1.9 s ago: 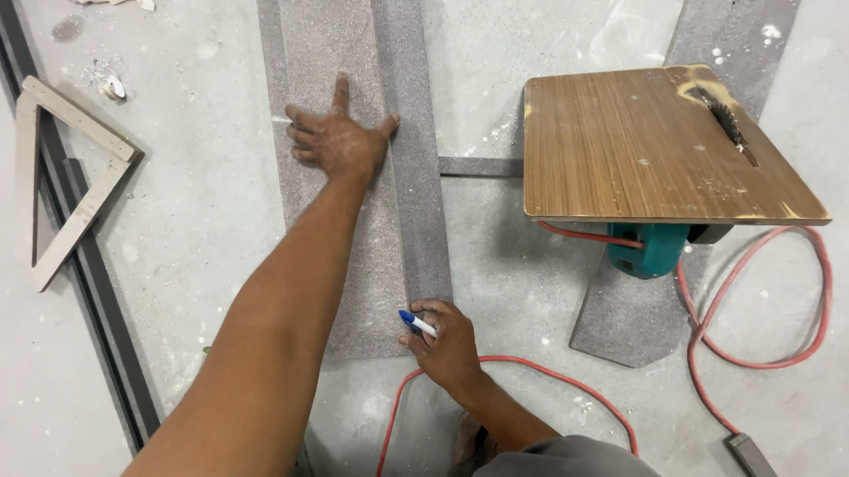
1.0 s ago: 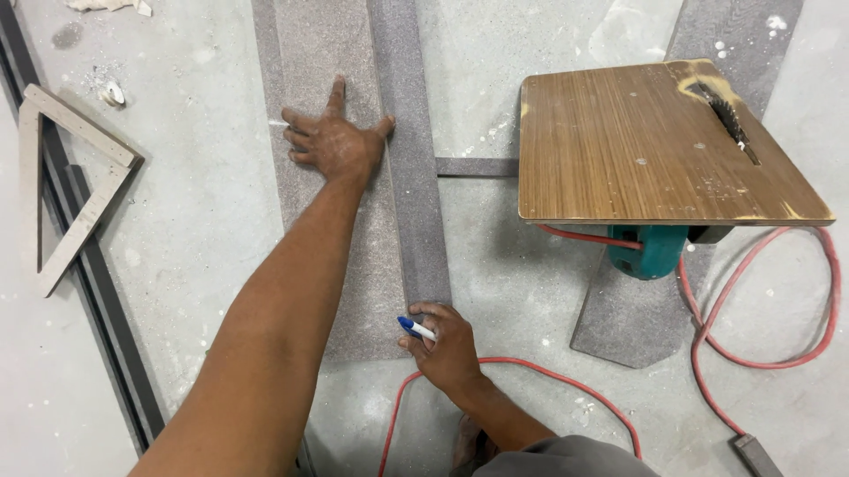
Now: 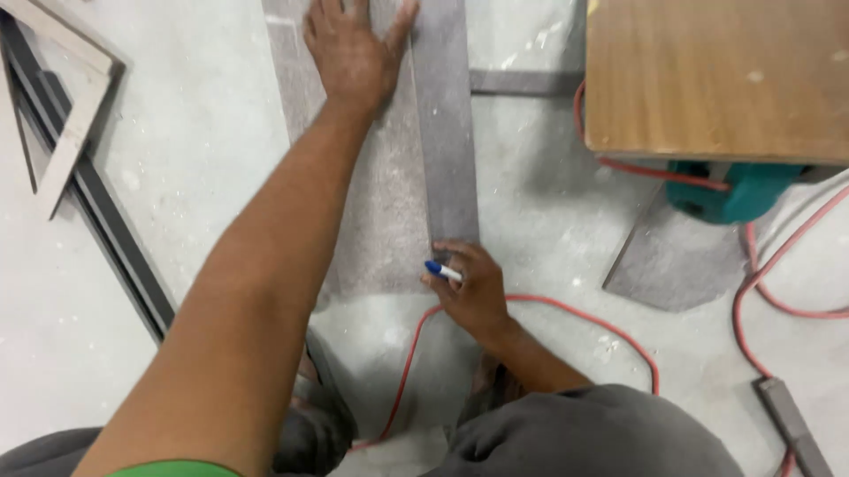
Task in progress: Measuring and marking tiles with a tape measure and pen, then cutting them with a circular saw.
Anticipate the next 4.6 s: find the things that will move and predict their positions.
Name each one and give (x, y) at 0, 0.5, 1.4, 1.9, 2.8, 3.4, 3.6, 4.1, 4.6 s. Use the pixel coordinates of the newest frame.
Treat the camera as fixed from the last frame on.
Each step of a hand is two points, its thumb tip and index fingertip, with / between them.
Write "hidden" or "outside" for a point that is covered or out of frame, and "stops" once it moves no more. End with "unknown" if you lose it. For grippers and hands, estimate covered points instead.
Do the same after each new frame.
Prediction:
white pen with blue cap: (444, 270) (480, 333) (545, 377) (583, 367) stops
teal circular saw with wooden base: (723, 106) (723, 106) (723, 106) (771, 106) (754, 71) stops
narrow gray tile spacer strip: (793, 427) (793, 427) (793, 427) (793, 427) outside outside (78, 50) outside (33, 79)
wide speckled beige tile plank: (374, 139) (371, 116) (365, 73) (365, 73) (365, 73) (365, 73) (365, 73) (365, 73) (354, 71)
right hand: (423, 276)/(447, 282) (509, 328)/(506, 314) (542, 393)/(571, 399) (749, 185)/(712, 171) (806, 364)/(820, 373) (432, 240)/(425, 255) (350, 240)/(354, 251) (320, 213)/(322, 154) (361, 206)/(369, 136)

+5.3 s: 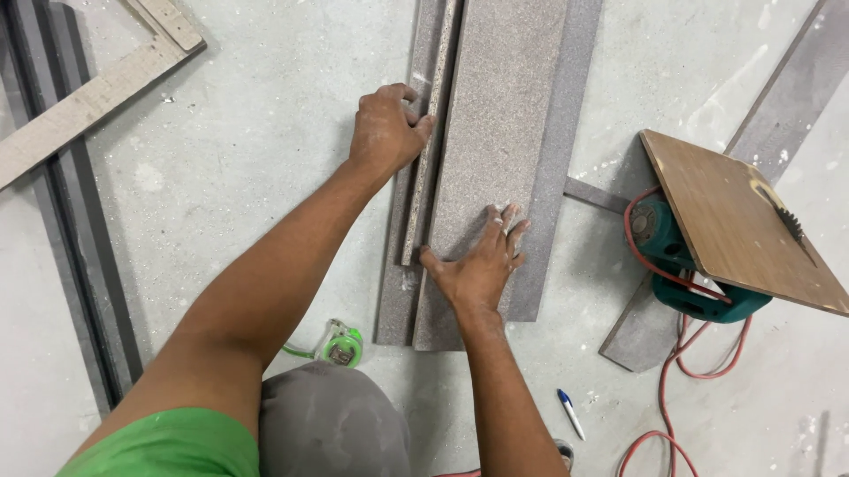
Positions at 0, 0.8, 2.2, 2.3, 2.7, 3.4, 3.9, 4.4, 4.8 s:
narrow gray tile spacer strip: (428, 133) (442, 146) hidden hidden hidden hidden hidden hidden hidden
wide speckled beige tile plank: (488, 159) (491, 162) (475, 205) (446, 197) (483, 192) (476, 193) (478, 200) (502, 126) (514, 109)
left hand: (432, 127)/(411, 99) (443, 119)/(436, 84) (497, 207)/(505, 98) (495, 207)/(503, 98) (499, 204)/(516, 91) (496, 202)/(509, 88) (497, 208)/(513, 94) (512, 205)/(528, 85) (516, 203)/(529, 73)
right hand: (424, 256)/(499, 211) (426, 252)/(499, 205) (514, 339)/(507, 340) (521, 341)/(513, 341) (449, 348)/(529, 323) (419, 337)/(499, 316) (417, 341)/(496, 320) (418, 329)/(497, 309) (430, 336)/(507, 309)

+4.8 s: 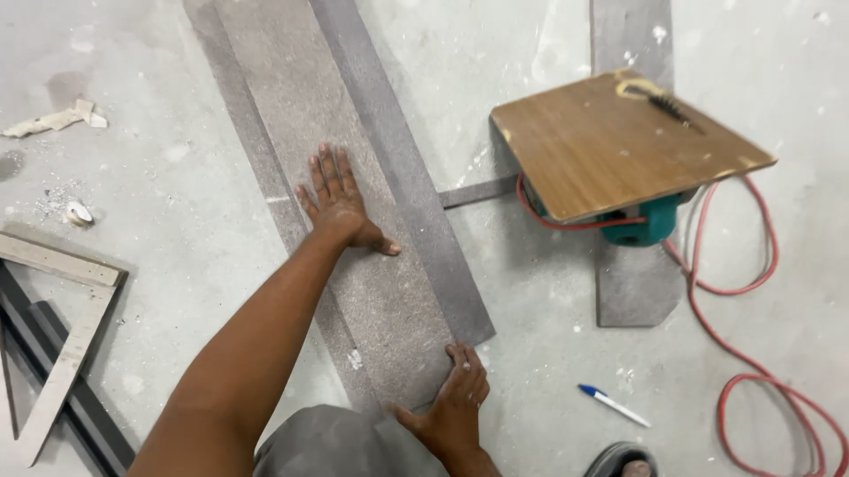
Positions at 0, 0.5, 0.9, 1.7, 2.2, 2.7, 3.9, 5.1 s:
teal circular saw with wooden base: (624, 156) (624, 156) (624, 156) (624, 156) (624, 156) (607, 153) (547, 360) (538, 232)
wide speckled beige tile plank: (338, 186) (325, 175) (328, 165) (319, 163) (318, 162) (326, 150) stops
left hand: (399, 249)/(337, 151) (394, 250)/(330, 149) (395, 233)/(327, 147) (257, 114)/(213, 143) (366, 151)/(303, 125) (364, 186)/(330, 156) (367, 190)/(334, 163) (369, 200)/(346, 164)
right hand: (390, 406)/(453, 341) (398, 277)/(421, 253) (398, 270)/(415, 249) (399, 268)/(414, 250) (398, 265)/(413, 249) (642, 216)/(618, 221) (575, 467)/(558, 425) (516, 319)/(520, 311)

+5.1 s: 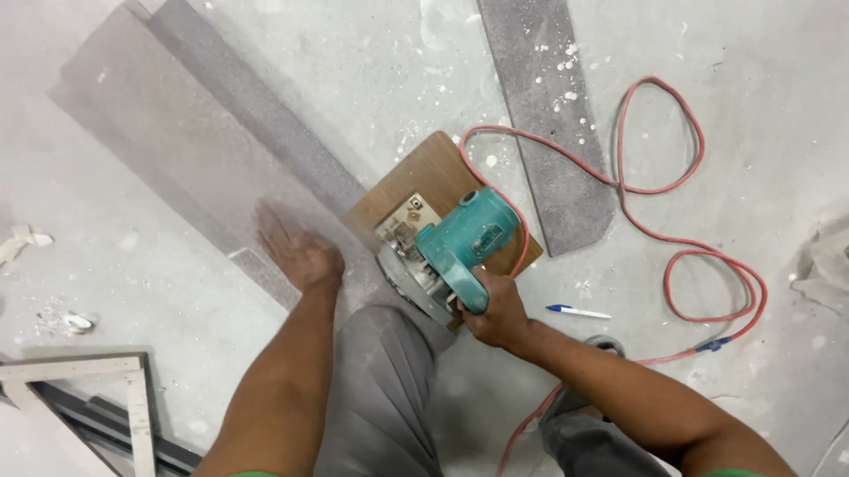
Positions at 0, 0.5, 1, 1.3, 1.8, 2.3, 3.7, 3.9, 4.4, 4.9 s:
teal circular saw with wooden base: (448, 238) (341, 153) (221, 68) (162, 31) outside outside (430, 146) stops
green tape measure: hidden hidden hidden hidden hidden (366, 416) (366, 416) (366, 416) (374, 422) (417, 426)
long gray tile strip: hidden hidden (300, 225) (300, 225) (300, 225) (300, 225) (363, 252) (330, 277) (369, 319) (369, 319)
wide speckled beige tile plank: (245, 179) (245, 179) (245, 179) (245, 179) (245, 179) (245, 179) (313, 275) (289, 308) (376, 363) (376, 363)
left hand: (306, 228)/(270, 204) (301, 229)/(268, 205) (304, 229)/(272, 208) (305, 233)/(274, 211) (307, 236)/(278, 212) (307, 233)/(279, 212) (314, 233)/(291, 205) (303, 309)/(283, 289) (383, 446)/(371, 415) (417, 471)/(405, 412)
right hand: (462, 298)/(463, 291) (375, 212)/(372, 202) (284, 119)/(276, 105) (229, 58)/(213, 48) (176, 5)/outside outside (447, 306)/(450, 317) (422, 344)/(425, 343) (447, 338)/(460, 325) (450, 432)/(422, 406)

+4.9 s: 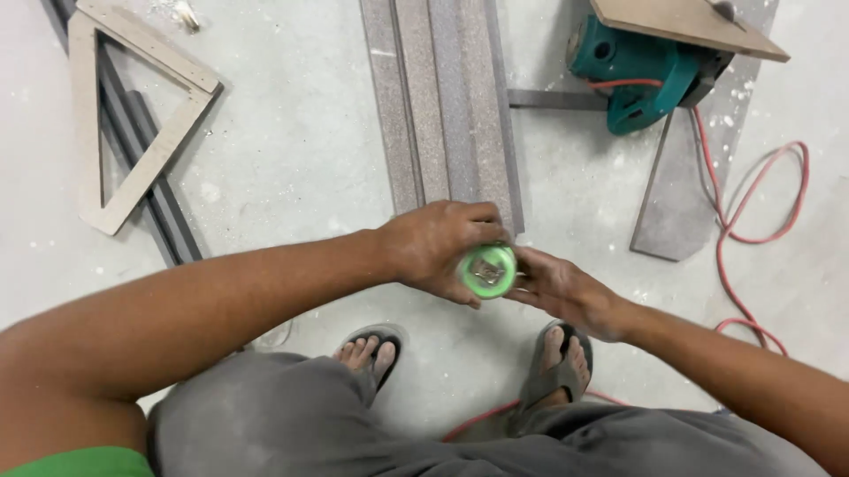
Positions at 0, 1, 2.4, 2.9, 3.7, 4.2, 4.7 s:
green tape measure: (488, 270) (525, 274) (577, 196) (547, 198) (569, 206) (561, 228) (622, 222)
long gray tile strip: (455, 99) (466, 208) (424, 229) (421, 240) (388, 218) (414, 219) (408, 216)
left hand: (468, 306)/(496, 242) (463, 255)/(448, 251) (310, 354)/(307, 317) (324, 380)/(316, 327) (340, 229)/(328, 186) (395, 190)/(397, 201) (482, 279)/(492, 247)
right hand: (556, 264)/(503, 256) (530, 290)/(515, 274) (564, 208)/(562, 192) (541, 215)/(539, 200) (564, 225)/(554, 201) (570, 246)/(552, 220) (618, 238)/(613, 214)

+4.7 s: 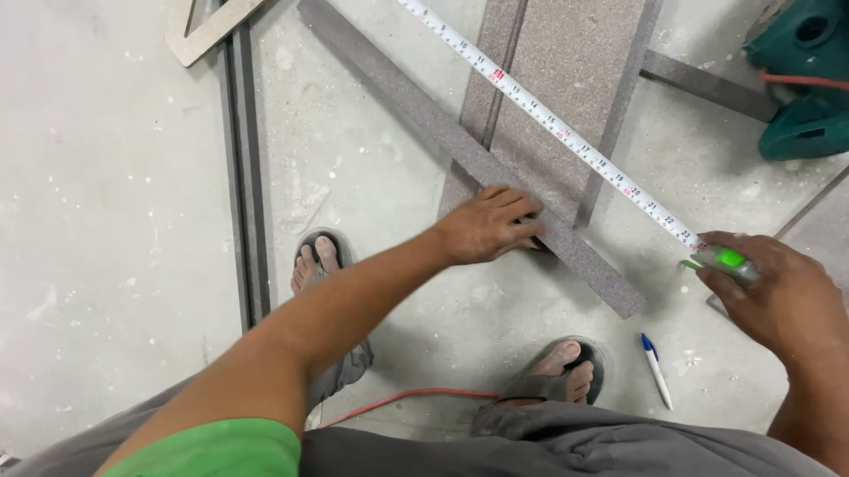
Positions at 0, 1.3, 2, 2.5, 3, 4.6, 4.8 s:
white pen with blue cap: (657, 371) (657, 371) (657, 371) (657, 371) (657, 371) outside outside
green tape measure: (726, 261) (739, 242) (754, 236) (812, 245) (824, 239) (592, 179) (592, 179)
long gray tile strip: (471, 156) (509, 151) (528, 145) (491, 147) (515, 156) (543, 154) (543, 154)
left hand: (522, 255)/(549, 225) (547, 178)/(557, 153) (559, 172)/(580, 147) (575, 191)/(584, 167) (578, 197)/(583, 169) (414, 108)/(397, 85) (311, 130)/(301, 131)
right hand: (709, 277)/(718, 247) (728, 256)/(731, 226) (740, 246)/(736, 220) (786, 252)/(799, 224) (783, 250)/(828, 213) (814, 214)/(811, 199) (806, 218)/(814, 212)

